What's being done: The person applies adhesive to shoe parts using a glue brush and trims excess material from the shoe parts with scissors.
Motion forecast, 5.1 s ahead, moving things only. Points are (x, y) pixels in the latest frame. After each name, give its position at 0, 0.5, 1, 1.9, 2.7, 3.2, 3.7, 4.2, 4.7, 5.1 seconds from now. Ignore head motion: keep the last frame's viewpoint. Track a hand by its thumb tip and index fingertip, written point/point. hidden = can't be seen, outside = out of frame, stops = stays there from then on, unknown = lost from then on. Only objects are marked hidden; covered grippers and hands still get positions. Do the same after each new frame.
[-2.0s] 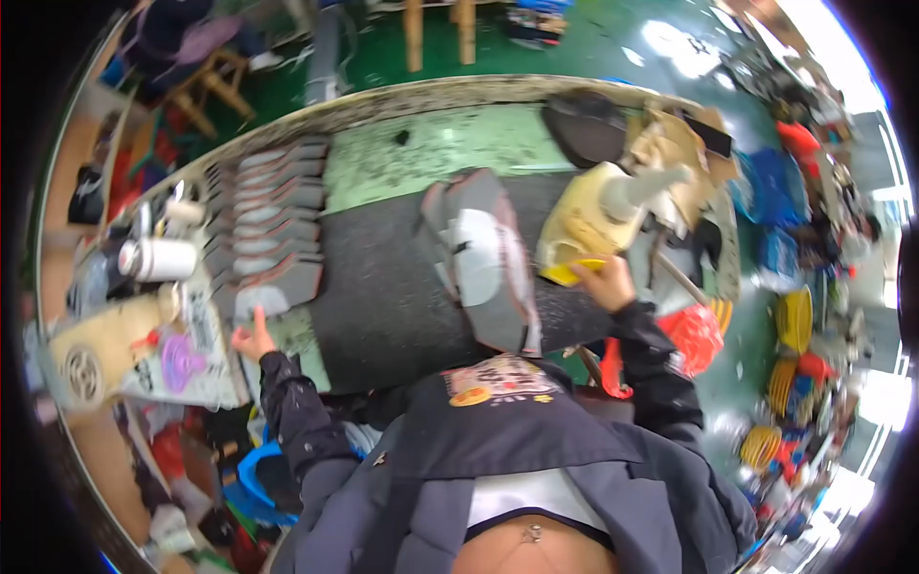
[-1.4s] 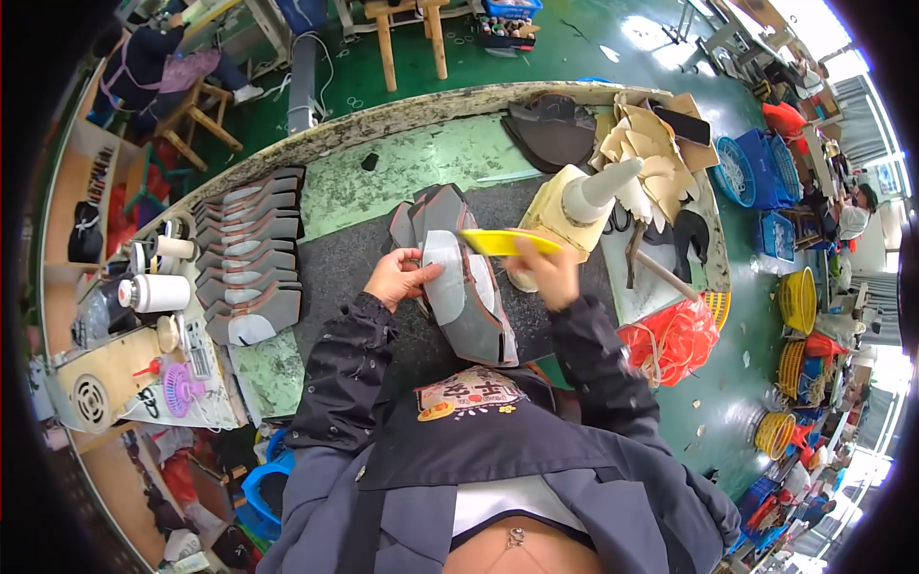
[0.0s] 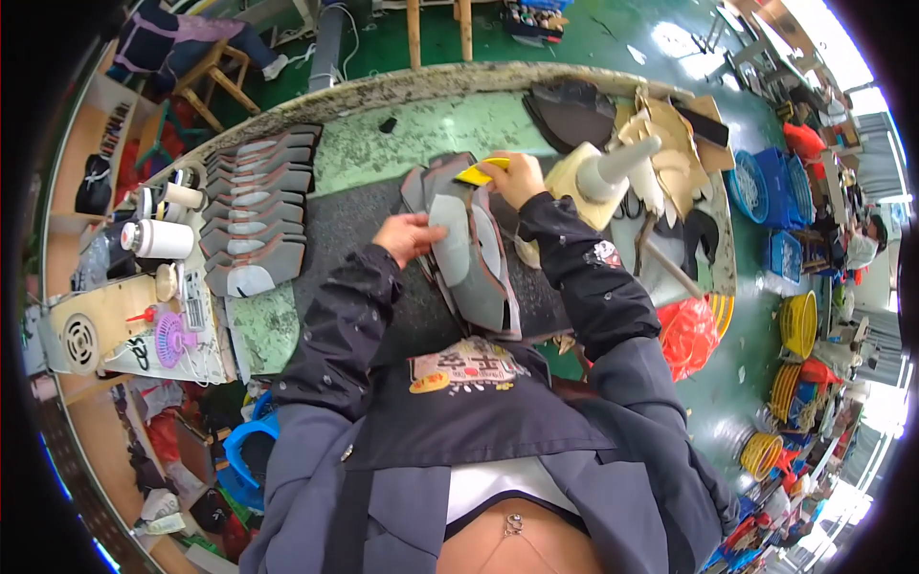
yellow glue brush: (484, 171) (478, 224) (544, 248) (469, 195) (472, 316) (464, 300) (465, 308) (461, 308) (472, 255) (492, 207)
gray shoe panel with pale patch: (461, 247) (269, 319) (253, 301) stops
gray shoe panel with pale patch and black tab: hidden (444, 251) (444, 251) (451, 242) (458, 266) (459, 265) (456, 269) (451, 267) (454, 283) (458, 271)
left hand: (443, 231)/(442, 221) (244, 330)/(241, 314) (240, 304)/(217, 320) (434, 238)/(433, 233) (454, 300)/(456, 295) (456, 293)/(457, 285) (460, 299)/(459, 293) (461, 301)/(459, 293) (451, 287)/(457, 273) (441, 289)/(449, 274)
right hand: (483, 166)/(484, 168) (480, 218)/(481, 222) (547, 246)/(547, 239) (478, 197)/(472, 193) (475, 305)/(469, 292) (468, 299)/(473, 292) (467, 302)/(471, 297) (469, 308)/(469, 299) (464, 274)/(468, 265) (478, 235)/(480, 229)

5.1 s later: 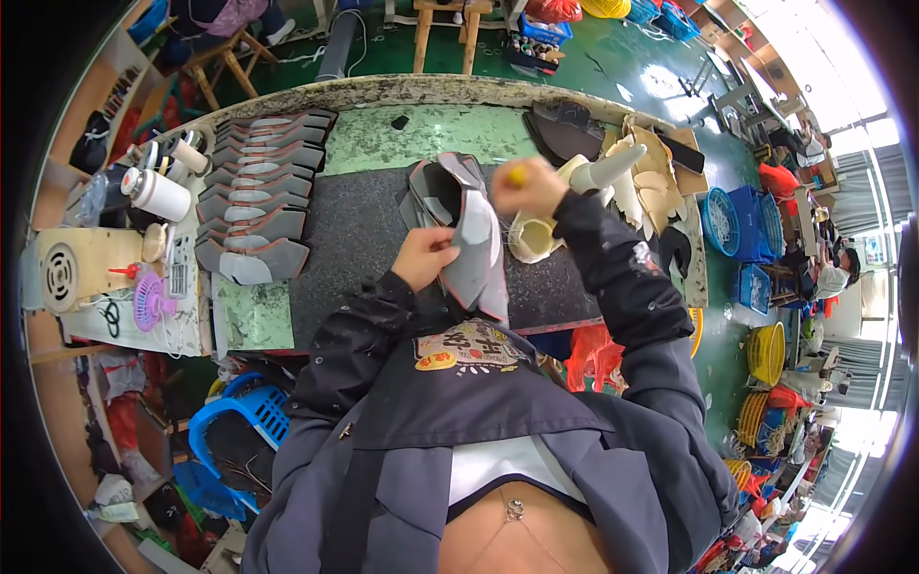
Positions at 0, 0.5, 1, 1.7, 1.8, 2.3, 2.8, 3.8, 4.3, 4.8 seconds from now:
yellow glue brush: (515, 177) (495, 232) (492, 189) (478, 188) (474, 190) (518, 223) (511, 225) (499, 222) (509, 245) (501, 224)
gray shoe panel with pale patch and black tab: (472, 237) (475, 240) (470, 228) (463, 228) (459, 225) (493, 207) (486, 209) (478, 208) (476, 220) (473, 219)
left hand: (454, 252)/(462, 240) (467, 250)/(473, 241) (457, 247)/(464, 234) (445, 252)/(449, 238) (442, 252)/(442, 232) (485, 259)/(499, 189) (481, 221)/(477, 219) (479, 216)/(476, 214) (470, 215)/(460, 215) (469, 228)/(469, 224)
right hand: (499, 200)/(501, 195) (487, 240)/(487, 233) (489, 210)/(487, 203) (478, 204)/(482, 197) (472, 211)/(476, 205) (496, 247)/(515, 246) (492, 247)/(509, 245) (479, 240)/(501, 237) (479, 251)/(497, 245) (486, 232)/(486, 228)

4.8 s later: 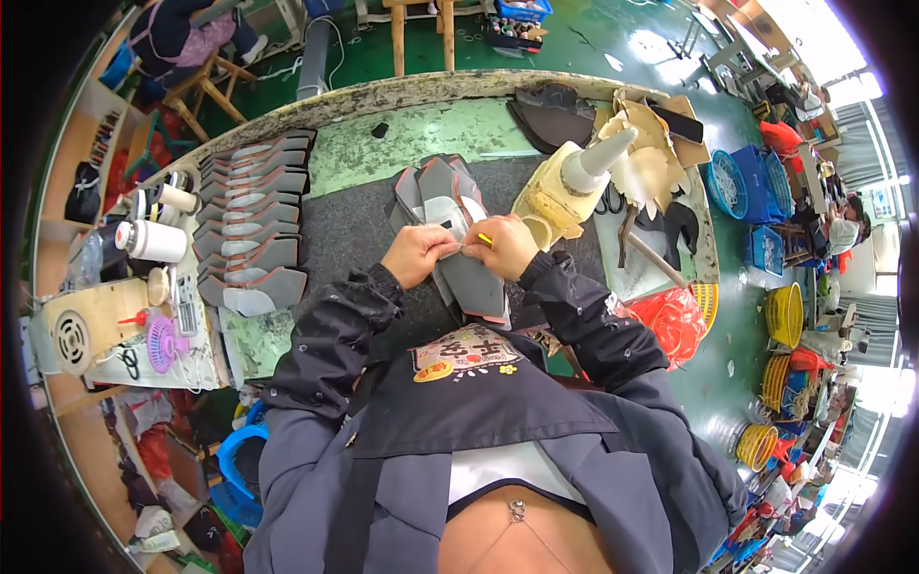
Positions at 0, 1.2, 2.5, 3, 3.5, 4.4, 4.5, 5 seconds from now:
yellow glue brush: (484, 240) (477, 284) (562, 233) (562, 250) (547, 263) (476, 210) (475, 213) (523, 196)
gray shoe panel with pale patch and black tab: (455, 238) (427, 243) (455, 241) (459, 234) (454, 226) (425, 248) (357, 245) (248, 320)
left hand: (452, 248)/(452, 244) (441, 311)/(428, 292) (441, 252)/(440, 250) (453, 241)/(452, 237) (449, 229)/(442, 227) (409, 252)/(417, 231) (355, 269)/(353, 244) (238, 330)/(235, 339)
right hand: (470, 251)/(470, 246) (468, 281)/(462, 278) (561, 226)/(560, 225) (579, 241)/(563, 243) (552, 256)/(545, 259) (477, 205)/(477, 208) (474, 207)/(475, 211) (530, 191)/(526, 180)

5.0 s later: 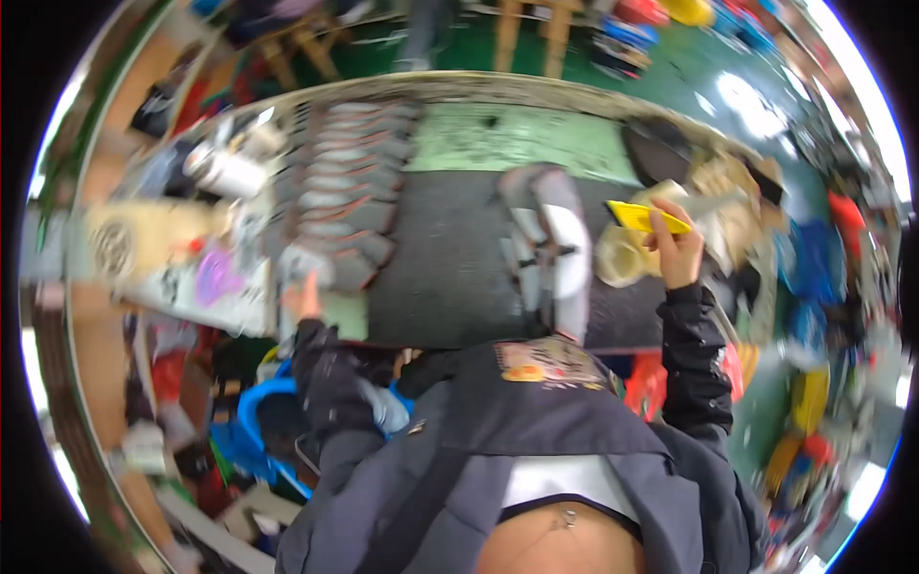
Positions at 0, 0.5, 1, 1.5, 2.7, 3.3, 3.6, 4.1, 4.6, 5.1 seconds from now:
yellow glue brush: (646, 218) (658, 275) (610, 279) (619, 295) (641, 257) (607, 209) (615, 274) (624, 305) (629, 232) (609, 250)
gray shoe panel with pale patch and black tab: (567, 251) (579, 241) (559, 234) (570, 243) (308, 268) (322, 264) stops
gray shoe panel with pale patch and black tab: hidden hidden hidden hidden (568, 245) (567, 245) (562, 245) (582, 251) (575, 250) (317, 317)
left hand: (310, 274)/(302, 282) (572, 241)/(545, 221) (549, 234)/(533, 220) (567, 229)/(546, 220) (294, 272)/(280, 286) (564, 239)/(543, 214) (557, 237)/(539, 212) (572, 254)/(554, 227) (564, 251)/(557, 241) (304, 320)/(285, 304)
right hand: (654, 215)/(651, 204) (669, 270)/(658, 269) (614, 277)/(610, 274) (626, 295)/(620, 292) (647, 258)/(646, 252) (618, 207)/(609, 205) (624, 279)/(620, 273) (624, 307)/(625, 302) (635, 233)/(630, 230) (617, 247)/(611, 247)

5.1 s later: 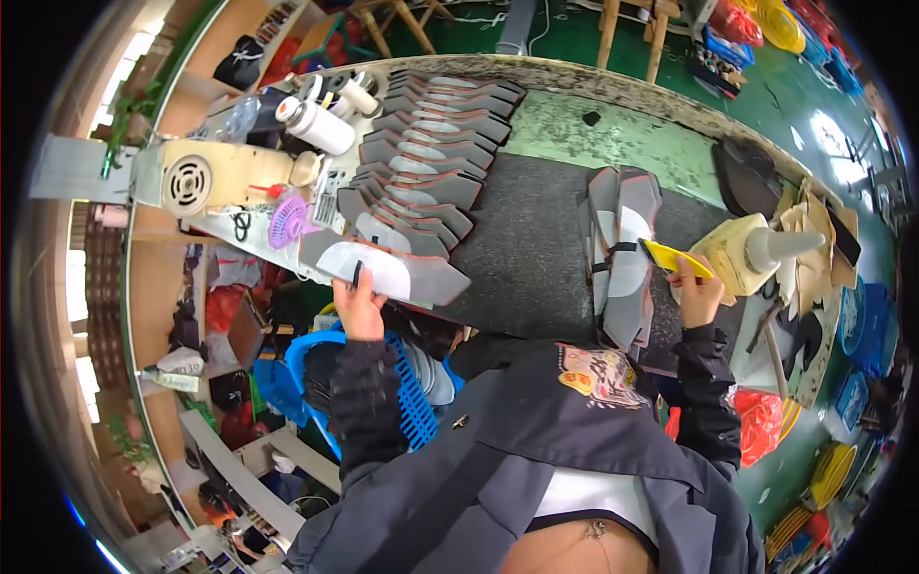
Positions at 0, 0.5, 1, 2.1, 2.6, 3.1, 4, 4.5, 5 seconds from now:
yellow glue brush: (675, 260) (718, 277) (697, 240) (675, 263) (666, 255) (706, 277) (665, 238) (663, 307) (674, 188)
gray shoe panel with pale patch and black tab: (382, 270) (391, 231) (395, 235) (395, 235) (395, 235) hidden hidden hidden hidden
gray shoe panel with pale patch and black tab: (632, 258) (632, 258) (637, 238) (628, 246) (376, 283) (386, 249) stops
left hand: (368, 271)/(353, 253) (374, 238)/(349, 234) (632, 228)/(620, 207) (627, 231)/(615, 223) (366, 275)/(357, 261) (367, 234)/(357, 228) (621, 226)/(606, 200) (629, 224)/(623, 213) (617, 230)/(615, 216)
right hand: (683, 258)/(678, 257) (720, 277)/(722, 272) (709, 240)/(697, 233) (680, 264)/(677, 260) (670, 255)/(668, 252) (708, 275)/(710, 269) (668, 243)/(666, 236) (665, 313)/(664, 305) (678, 187)/(678, 185)

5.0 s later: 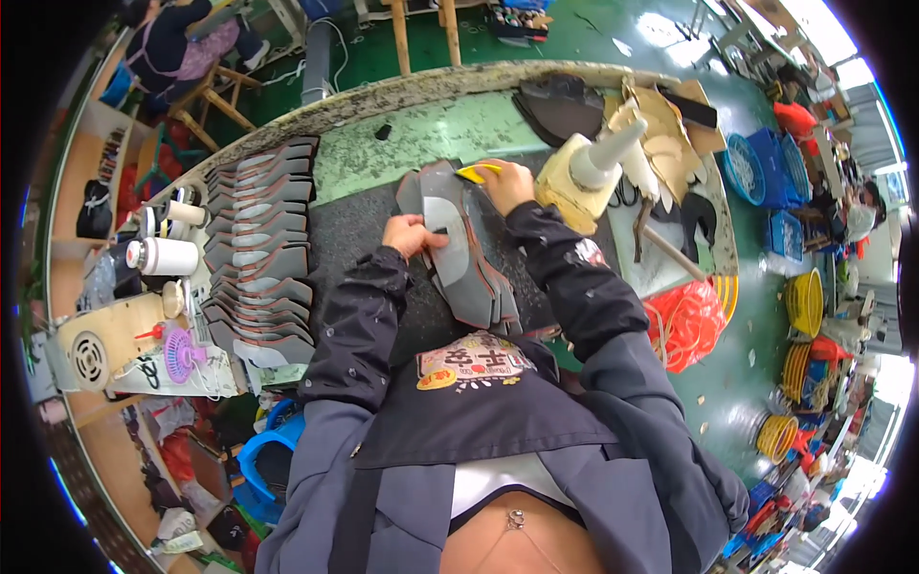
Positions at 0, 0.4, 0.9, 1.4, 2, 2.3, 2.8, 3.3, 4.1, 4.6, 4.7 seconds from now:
yellow glue brush: (480, 172) (488, 249) (542, 262) (572, 260) (485, 215) (557, 240) (524, 273) (465, 164) (520, 229) (556, 236) (557, 243)
gray shoe panel with pale patch and black tab: (454, 244) (319, 353) (271, 368) (267, 358) (260, 358) (260, 358) (260, 358) (260, 358) hidden hidden hidden
gray shoe panel with pale patch and black tab: hidden (465, 250) (465, 250) (465, 250) (456, 227) (457, 233) (451, 240) (434, 240) (260, 389) (263, 362) (263, 362)
left hand: (442, 241)/(438, 227) (328, 368)/(313, 353) (256, 375)/(260, 372) (271, 325)/(248, 339) (452, 227)/(438, 222) (450, 231)/(443, 224) (437, 237)/(432, 229) (424, 247)/(424, 234) (253, 393)/(249, 385) (264, 329)/(258, 328) (356, 279)/(334, 271)
right hand: (482, 170)/(483, 167) (489, 239)/(487, 240) (546, 252)/(548, 249) (580, 248)/(570, 249) (492, 215)/(485, 209) (562, 241)/(560, 236) (524, 267)/(522, 269) (467, 159)/(467, 161) (519, 221)/(516, 221) (559, 240)/(560, 230) (564, 249)/(565, 238)

